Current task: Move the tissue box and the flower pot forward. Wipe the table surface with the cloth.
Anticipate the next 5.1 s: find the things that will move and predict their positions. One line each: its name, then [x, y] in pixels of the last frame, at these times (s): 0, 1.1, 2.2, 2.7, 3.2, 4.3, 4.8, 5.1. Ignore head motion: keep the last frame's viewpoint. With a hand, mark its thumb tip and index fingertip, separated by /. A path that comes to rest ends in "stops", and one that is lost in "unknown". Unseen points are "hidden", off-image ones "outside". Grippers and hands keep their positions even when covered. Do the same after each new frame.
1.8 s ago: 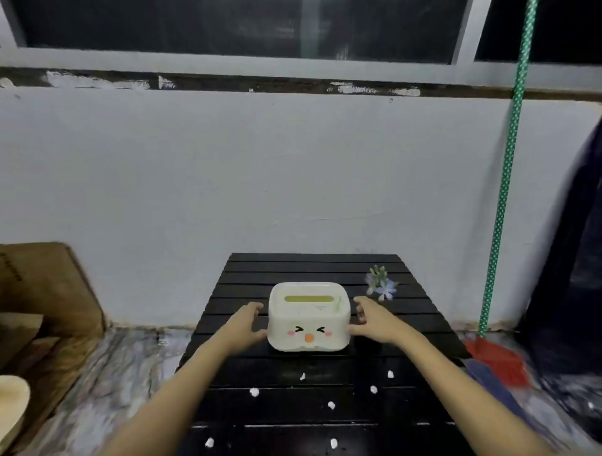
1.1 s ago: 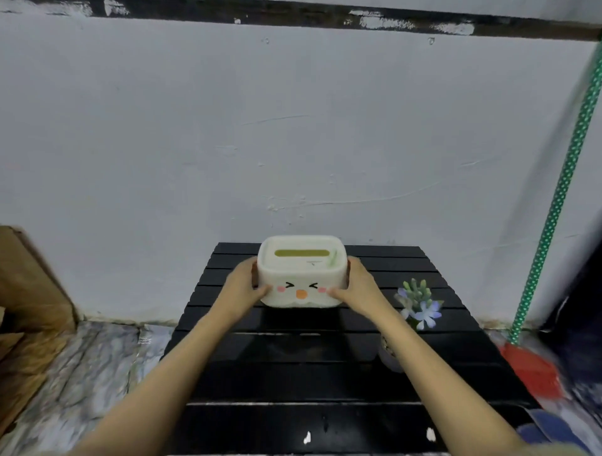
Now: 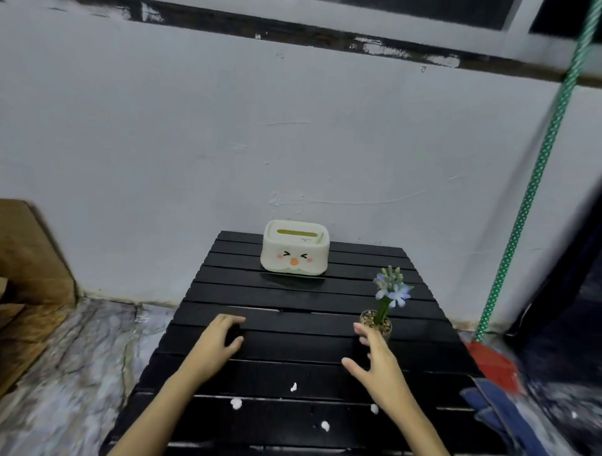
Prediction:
small pot with blue flowers: [376, 322] [366, 291] [350, 263] stops
blue cloth: [501, 414] [501, 414] [501, 414] [501, 414] [481, 392] [381, 370] [293, 411] [283, 446]
white paper scrap: [325, 426] [325, 426] [325, 426] [325, 426] [325, 426] [325, 426] outside hidden
left hand: [241, 338]/[245, 319] [241, 339]/[243, 320] [241, 339]/[244, 321] [209, 369]/[214, 342] [158, 427]/[168, 400] [160, 424]/[168, 401] stops
right hand: [343, 357]/[351, 322] [355, 306]/[372, 283] [360, 299]/[378, 275] [417, 398]/[416, 371] [494, 423]/[501, 404] [389, 398]/[383, 378] [289, 455]/[278, 424] outside

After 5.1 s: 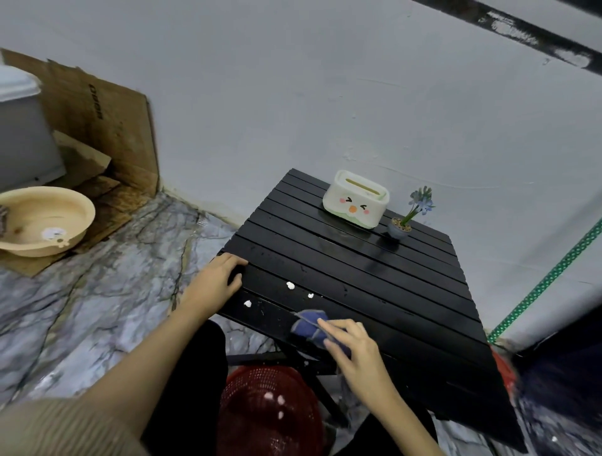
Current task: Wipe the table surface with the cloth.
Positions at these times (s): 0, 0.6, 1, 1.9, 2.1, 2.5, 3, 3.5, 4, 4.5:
blue cloth: [313, 328] [307, 273] [259, 306] [308, 333] [352, 316] [310, 344] [356, 330] [392, 334] [394, 295] [420, 355]
white paper scrap: [291, 285] [291, 285] [271, 325] hidden hidden hidden hidden hidden hidden hidden
white paper scrap: [247, 303] [247, 303] [246, 330] hidden hidden hidden hidden hidden hidden hidden
right hand: [319, 335]/[315, 317] [308, 279]/[308, 267] [274, 312]/[256, 305] [326, 339]/[308, 325] [362, 316]/[350, 301] [331, 349]/[313, 337] [372, 339]/[361, 325] [394, 329]/[384, 312] [392, 301]/[394, 293] [422, 361]/[422, 351]

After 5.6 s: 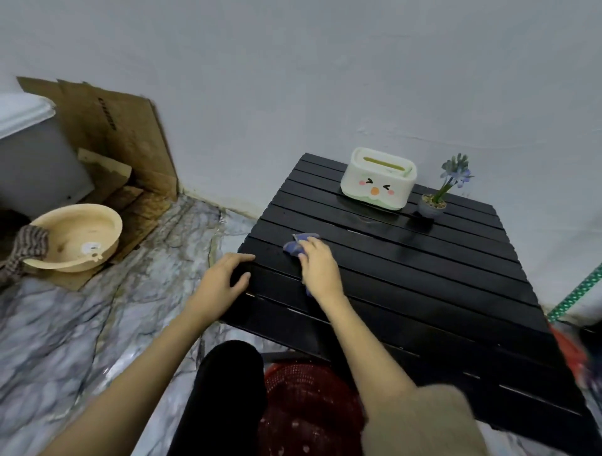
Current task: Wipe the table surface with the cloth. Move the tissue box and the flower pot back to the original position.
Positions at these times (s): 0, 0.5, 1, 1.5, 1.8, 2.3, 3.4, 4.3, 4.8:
blue cloth: [301, 248] [335, 248] [270, 247] [224, 211] [305, 315] [255, 271] [410, 358] hidden hidden
left hand: [246, 273]/[253, 257] [222, 256]/[226, 239] [218, 247]/[222, 228] [202, 251]/[208, 231] [223, 263]/[229, 243] [224, 281]/[230, 258] [287, 299]/[293, 281] [341, 190]/[342, 170] [357, 185]/[351, 163]
right hand: [303, 253]/[303, 240] [343, 254]/[340, 243] [288, 260]/[278, 248] [242, 221]/[233, 227] [325, 336]/[312, 316] [268, 274]/[264, 260] [412, 371]/[404, 348] [402, 203]/[424, 182] [387, 194]/[406, 175]

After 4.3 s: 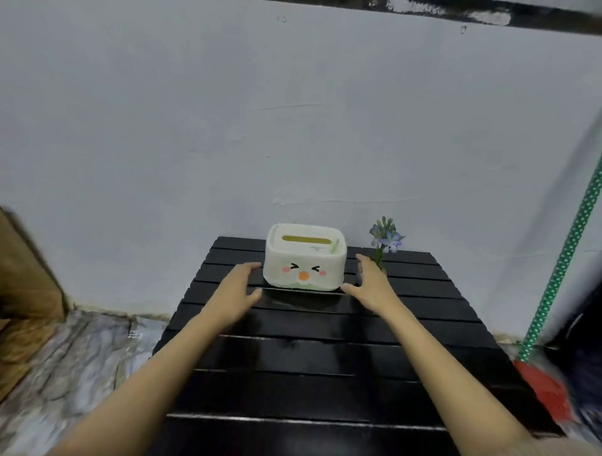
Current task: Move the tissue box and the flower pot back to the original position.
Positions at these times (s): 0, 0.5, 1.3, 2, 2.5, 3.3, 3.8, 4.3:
white tissue box with cartoon face: [305, 258] [304, 256] [311, 352] [310, 355] [310, 355] [310, 355] [310, 355] [316, 349]
small pot with blue flowers: [376, 266] [376, 266] [376, 266] [376, 266] [370, 271] [423, 372] [449, 401] [449, 401]
left hand: [261, 287]/[259, 260] [282, 272]/[271, 245] [300, 397]/[270, 347] [232, 418]/[238, 385] [236, 414]/[242, 379] [234, 416]/[240, 390] [243, 409]/[242, 364] [300, 402]/[275, 337]
right hand: [339, 286]/[356, 254] [319, 275]/[335, 246] [345, 377]/[353, 314] [381, 330]/[396, 297] [357, 282]/[378, 262] [405, 396]/[432, 353] [401, 388]/[413, 346] [354, 392]/[378, 336]

